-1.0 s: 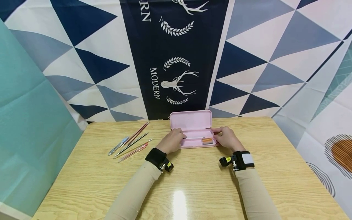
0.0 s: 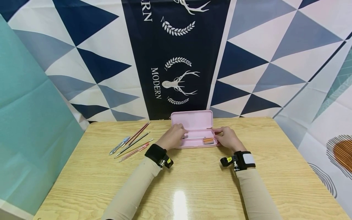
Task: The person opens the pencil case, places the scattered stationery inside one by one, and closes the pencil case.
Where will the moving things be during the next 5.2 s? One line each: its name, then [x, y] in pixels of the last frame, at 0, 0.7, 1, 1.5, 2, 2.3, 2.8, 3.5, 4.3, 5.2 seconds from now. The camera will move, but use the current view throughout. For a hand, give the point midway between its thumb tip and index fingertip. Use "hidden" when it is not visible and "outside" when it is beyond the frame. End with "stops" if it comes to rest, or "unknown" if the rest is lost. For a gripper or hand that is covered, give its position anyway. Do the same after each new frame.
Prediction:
left hand: [191, 136] [191, 133] [188, 132] [184, 132] [176, 131] [170, 132] [162, 133] [147, 134] [132, 138] [123, 142]

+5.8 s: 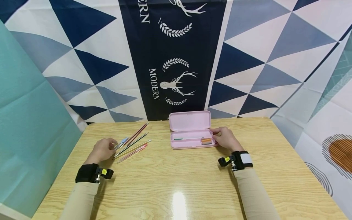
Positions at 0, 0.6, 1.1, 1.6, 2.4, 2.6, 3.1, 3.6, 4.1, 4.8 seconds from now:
metal compass with blue top: [120, 145] [120, 145] [120, 145] [119, 144] [118, 140] [117, 139] [120, 137] [122, 138] [126, 137] [133, 136]
left hand: [121, 147] [121, 149] [122, 149] [121, 149] [122, 144] [123, 142] [123, 141] [127, 140] [130, 140] [138, 138]

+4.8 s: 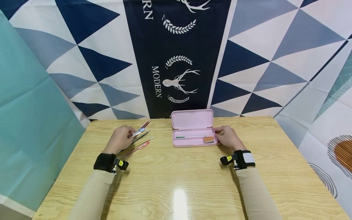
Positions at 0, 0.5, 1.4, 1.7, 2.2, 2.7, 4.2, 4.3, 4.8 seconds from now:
metal compass with blue top: [136, 134] [143, 133] [154, 135] [157, 136] [161, 136] [166, 137] [181, 139] [182, 139] [185, 140]
left hand: [140, 135] [146, 134] [158, 136] [160, 136] [164, 136] [169, 136] [184, 139] stops

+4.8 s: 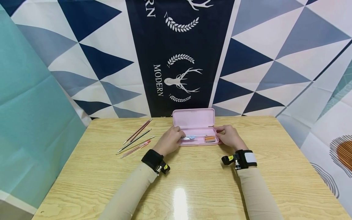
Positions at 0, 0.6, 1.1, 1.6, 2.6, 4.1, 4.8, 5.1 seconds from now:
left hand: [188, 139] [190, 139] [192, 140] [192, 140] [192, 140] [192, 135] [183, 131] [176, 130]

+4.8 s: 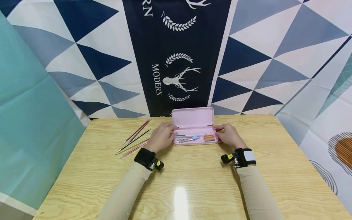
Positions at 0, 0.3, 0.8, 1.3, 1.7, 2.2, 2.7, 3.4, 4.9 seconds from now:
left hand: [182, 131] [175, 129] [164, 130] [153, 129] [146, 131] [137, 134] [136, 135] stops

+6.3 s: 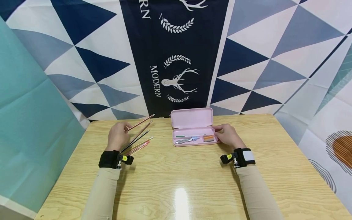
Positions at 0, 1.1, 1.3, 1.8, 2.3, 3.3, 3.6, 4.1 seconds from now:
red pencil: [139, 123] [147, 127] [148, 127] [155, 128] [160, 128] [170, 131] [173, 131] [177, 130]
left hand: [134, 131] [142, 133] [144, 133] [150, 133] [155, 132] [164, 132] [167, 132] [171, 131]

